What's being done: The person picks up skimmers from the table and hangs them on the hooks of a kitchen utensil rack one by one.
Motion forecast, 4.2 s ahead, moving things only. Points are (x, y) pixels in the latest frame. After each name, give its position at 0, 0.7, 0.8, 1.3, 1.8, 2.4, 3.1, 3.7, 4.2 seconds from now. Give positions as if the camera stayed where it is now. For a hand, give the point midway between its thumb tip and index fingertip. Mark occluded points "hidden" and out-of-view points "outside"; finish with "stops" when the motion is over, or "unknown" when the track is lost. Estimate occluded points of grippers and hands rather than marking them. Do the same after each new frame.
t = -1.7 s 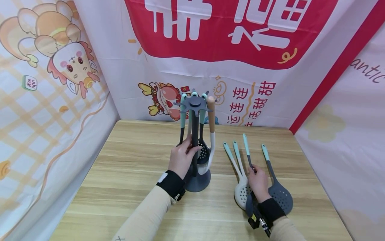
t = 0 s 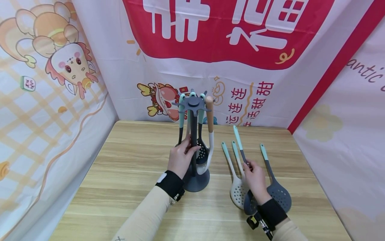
dark gray skimmer with mint handle: (248, 166) (247, 164) (246, 164) (245, 161) (246, 162) (245, 159) (240, 157) (237, 156) (236, 156)
right hand: (242, 161) (241, 159) (242, 159) (240, 156) (241, 156) (240, 155) (236, 153) (233, 154) (232, 154)

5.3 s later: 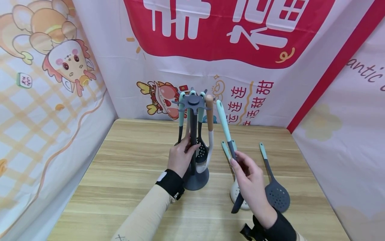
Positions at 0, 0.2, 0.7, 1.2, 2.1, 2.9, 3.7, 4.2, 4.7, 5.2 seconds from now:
dark gray skimmer with mint handle: (233, 155) (234, 156) (231, 156) (229, 157) (228, 157) (227, 157) (224, 157) (220, 156) (214, 152) (210, 148)
right hand: (230, 155) (229, 156) (227, 156) (225, 157) (223, 156) (222, 156) (220, 156) (215, 156) (209, 153) (206, 149)

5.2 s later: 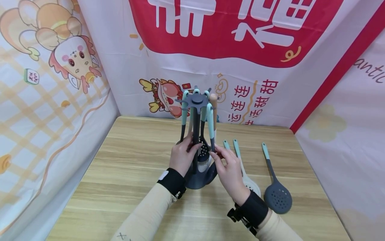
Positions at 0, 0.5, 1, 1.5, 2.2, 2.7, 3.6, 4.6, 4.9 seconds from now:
right hand: (209, 148) (207, 146) (206, 148) (225, 151) (243, 162) (245, 163) (242, 164) (236, 165) (232, 166)

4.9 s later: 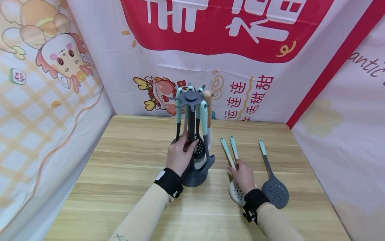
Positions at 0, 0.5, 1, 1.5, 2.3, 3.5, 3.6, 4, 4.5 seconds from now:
white skimmer with mint handle: (233, 167) (234, 167) (233, 167) (233, 167) (235, 165) (235, 151) (236, 148) (238, 143) (231, 145)
right hand: (229, 163) (227, 165) (229, 162) (228, 163) (229, 162) (231, 148) (231, 146) (232, 144) (225, 151)

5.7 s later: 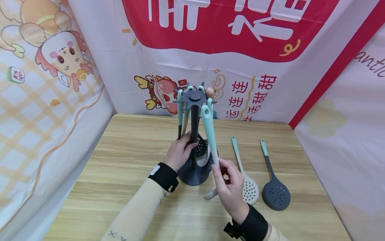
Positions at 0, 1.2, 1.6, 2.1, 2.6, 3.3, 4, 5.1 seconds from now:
white skimmer with mint handle: (215, 156) (218, 156) (217, 155) (216, 155) (216, 152) (213, 150) (213, 146) (210, 145)
right hand: (212, 163) (214, 162) (213, 161) (212, 160) (211, 157) (208, 155) (208, 150) (208, 148)

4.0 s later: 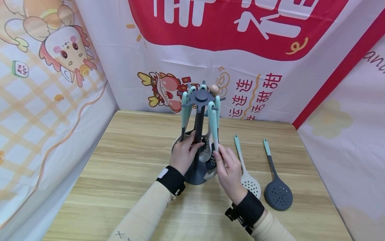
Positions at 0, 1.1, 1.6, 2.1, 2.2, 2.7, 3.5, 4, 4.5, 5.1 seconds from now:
right hand: (211, 148) (212, 146) (220, 148) (230, 152) (231, 152) (237, 156) (241, 161) (241, 163) (236, 168) (238, 166)

